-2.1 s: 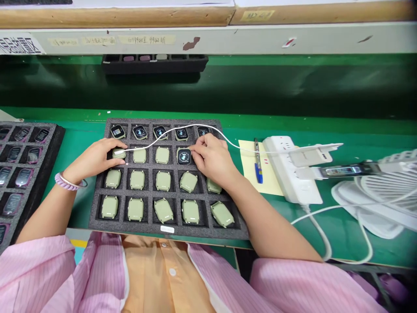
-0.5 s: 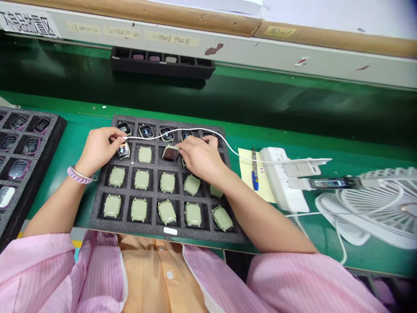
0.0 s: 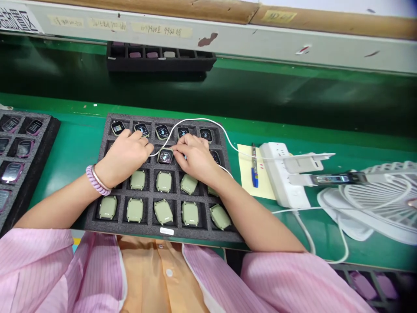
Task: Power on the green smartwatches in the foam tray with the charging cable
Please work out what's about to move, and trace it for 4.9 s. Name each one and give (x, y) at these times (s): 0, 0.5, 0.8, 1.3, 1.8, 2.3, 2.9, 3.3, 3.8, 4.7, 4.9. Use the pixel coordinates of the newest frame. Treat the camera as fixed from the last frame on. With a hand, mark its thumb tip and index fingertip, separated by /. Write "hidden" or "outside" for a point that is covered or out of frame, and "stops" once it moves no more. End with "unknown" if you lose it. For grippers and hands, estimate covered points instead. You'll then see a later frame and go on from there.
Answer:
white charging cable: (205, 119) (211, 117) (210, 118) (209, 119) (208, 119) (204, 121) (202, 148) (204, 144) (204, 139) stops
white charging cable: (227, 172) (227, 171) (227, 173) (228, 172) (228, 172) (215, 153) (224, 191) (256, 232) (260, 234) stops
left hand: (143, 157)/(143, 153) (140, 139)/(139, 141) (142, 141)/(140, 144) (140, 143)/(139, 147) (139, 145)/(136, 151) (132, 142)/(129, 141) (109, 181)/(107, 178) (116, 176)/(107, 164) (115, 171)/(105, 168) stops
right hand: (174, 152)/(169, 152) (173, 152)/(166, 152) (172, 151)/(168, 153) (172, 152)/(170, 152) (173, 153)/(168, 153) (201, 151)/(200, 149) (230, 193)/(228, 190) (235, 187)/(225, 182) (227, 181)/(221, 180) (226, 179)/(221, 180) (225, 178)/(221, 181)

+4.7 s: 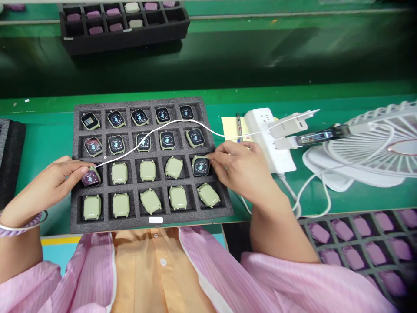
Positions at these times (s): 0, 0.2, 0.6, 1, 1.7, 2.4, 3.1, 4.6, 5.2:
green smartwatch: (91, 177) (90, 177) (91, 177) (91, 178) (103, 163) stops
green smartwatch: (119, 173) (119, 173) (119, 173) (119, 173) (119, 173) (117, 165) (121, 175) (134, 163) (132, 161)
green smartwatch: (147, 170) (147, 170) (147, 170) (147, 170) (147, 170) (147, 170) (147, 170) (147, 170) (161, 166)
green smartwatch: (174, 167) (174, 167) (174, 167) (174, 167) (176, 168) (175, 170) (176, 169) (186, 159) hidden
green smartwatch: (201, 166) (201, 166) (202, 166) (206, 159) stops
white charging cable: (181, 121) (181, 121) (181, 121) (181, 121) (182, 119) (184, 108) (187, 107) (194, 99) (175, 118)
white charging cable: (246, 206) (246, 206) (245, 206) (187, 167) hidden hidden hidden hidden hidden
left hand: (90, 170)/(92, 168) (90, 169)/(92, 168) (90, 170)/(92, 171) (91, 168)/(93, 170) (109, 173)/(107, 172) (119, 169)/(119, 159) (115, 168)/(121, 168) (132, 155)/(130, 160) (94, 183)/(93, 180)
right hand: (210, 157)/(207, 159) (209, 157)/(207, 159) (209, 157)/(206, 158) (192, 166)/(194, 162) (182, 160)/(183, 159) (185, 162)/(183, 162) (184, 160)/(183, 161) (195, 147)/(192, 148) (170, 160)/(167, 158)

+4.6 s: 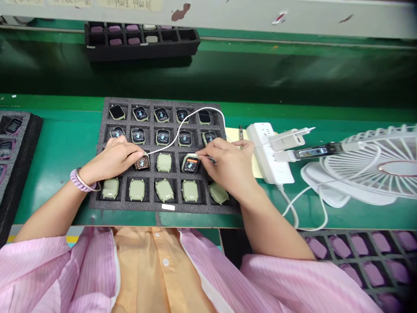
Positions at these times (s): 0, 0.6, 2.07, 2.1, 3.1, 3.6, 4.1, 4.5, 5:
green smartwatch: (110, 189) (110, 189) (113, 190) (113, 190) (117, 191) hidden hidden hidden (115, 197)
green smartwatch: (137, 190) (137, 190) (137, 190) (137, 190) (137, 190) (137, 190) (137, 190) (136, 182) (135, 174)
white charging cable: (203, 108) (186, 122) (187, 130) (187, 130) (184, 140) (190, 131) (197, 127) (201, 126) (197, 124)
white charging cable: hidden hidden (231, 180) (231, 180) (232, 181) (217, 164) (227, 198) (268, 231) (268, 233)
left hand: (141, 154)/(137, 160) (106, 176)/(102, 175) (115, 179)/(114, 185) (114, 179)/(114, 185) (120, 197)/(112, 200) (143, 195)/(138, 195) (134, 193)/(138, 193) (141, 191)/(140, 183) (132, 176)/(133, 164)
right hand: (201, 153)/(198, 154) (177, 162)/(173, 161) (174, 157)/(175, 160) (174, 157)/(175, 160) (174, 157)/(174, 162) (206, 160)/(205, 160) (237, 196)/(231, 194) (231, 186)/(222, 183) (226, 184)/(221, 183)

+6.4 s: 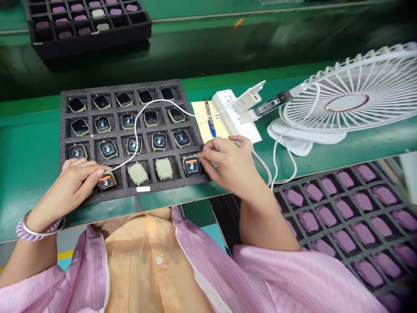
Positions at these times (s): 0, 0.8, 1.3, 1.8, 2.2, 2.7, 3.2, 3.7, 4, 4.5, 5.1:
green smartwatch: (80, 191) (80, 191) (80, 191) (80, 191) (80, 191) (80, 191) (80, 191) (78, 194) (78, 195) (61, 143) (107, 129)
green smartwatch: (164, 169) (164, 169) (166, 169) (164, 171) (163, 168) (169, 159) (169, 159) (174, 164) (172, 150) (148, 134) (134, 120)
white charging cable: (160, 100) (155, 104) (158, 104) (159, 98) (157, 92) (157, 94) (157, 95) (154, 90) stops
white charging cable: hidden (168, 174) hidden hidden hidden (177, 140) (237, 182) (229, 167) (222, 157) (209, 135) (209, 135)
left hand: (102, 170)/(105, 173) (107, 170)/(110, 175) (135, 175)/(132, 176) (139, 174)/(135, 167) (136, 167)/(141, 165) (135, 165)/(140, 165) (129, 156)/(131, 155) (81, 179)/(73, 161) (90, 205)/(96, 180) (60, 132)/(77, 125) (119, 140)/(110, 126)
right hand: (199, 156)/(197, 156) (179, 172)/(174, 170) (175, 162)/(173, 160) (173, 164)/(171, 160) (171, 157)/(169, 153) (186, 140)/(188, 141) (205, 141)/(202, 126) (176, 168)/(172, 158) (161, 160)/(160, 153) (142, 132)/(131, 129) (129, 117)/(121, 116)

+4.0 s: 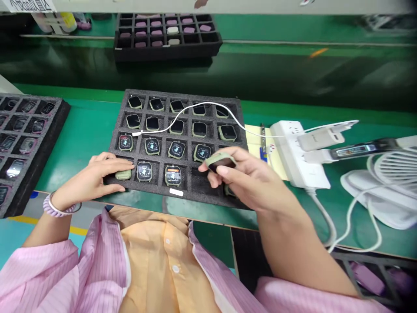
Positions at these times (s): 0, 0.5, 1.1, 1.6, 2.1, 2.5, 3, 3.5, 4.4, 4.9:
green smartwatch: (123, 174) (137, 124) (169, 125) (164, 131) (161, 124) (161, 124) (163, 126) stops
green smartwatch: (220, 163) (201, 140) (188, 123) (183, 125) (178, 130) (179, 133) (179, 135) stops
white charging cable: (285, 187) (280, 158) stops
left hand: (126, 187)/(132, 168) (133, 116)/(136, 115) (173, 137)/(161, 124) (167, 140)/(153, 130) (173, 132)/(165, 131) (168, 132)/(159, 128) (168, 134)/(161, 123) (168, 136)/(160, 125) stops
right hand: (214, 167)/(203, 162) (208, 135)/(182, 131) (195, 118)/(174, 117) (187, 123)/(170, 118) (186, 129)/(164, 124) (185, 133)/(164, 122) (187, 135)/(165, 123) stops

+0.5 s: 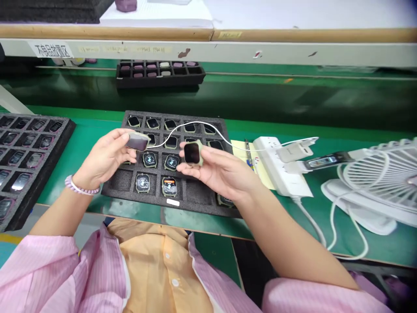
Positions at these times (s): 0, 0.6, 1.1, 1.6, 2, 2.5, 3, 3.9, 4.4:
green smartwatch: (137, 142) (164, 142) (160, 147) (157, 141) (157, 141) (159, 142) stops
green smartwatch: (192, 154) (181, 140) (176, 142) (173, 146) (173, 148) stops
left hand: (133, 134)/(135, 133) (168, 152)/(158, 140) (163, 154)/(151, 145) (168, 147)/(161, 146) (164, 148)/(155, 144) stops
right hand: (196, 150)/(176, 146) (185, 137)/(169, 134) (179, 141)/(165, 135) (178, 146)/(160, 140) (177, 149)/(160, 139) stops

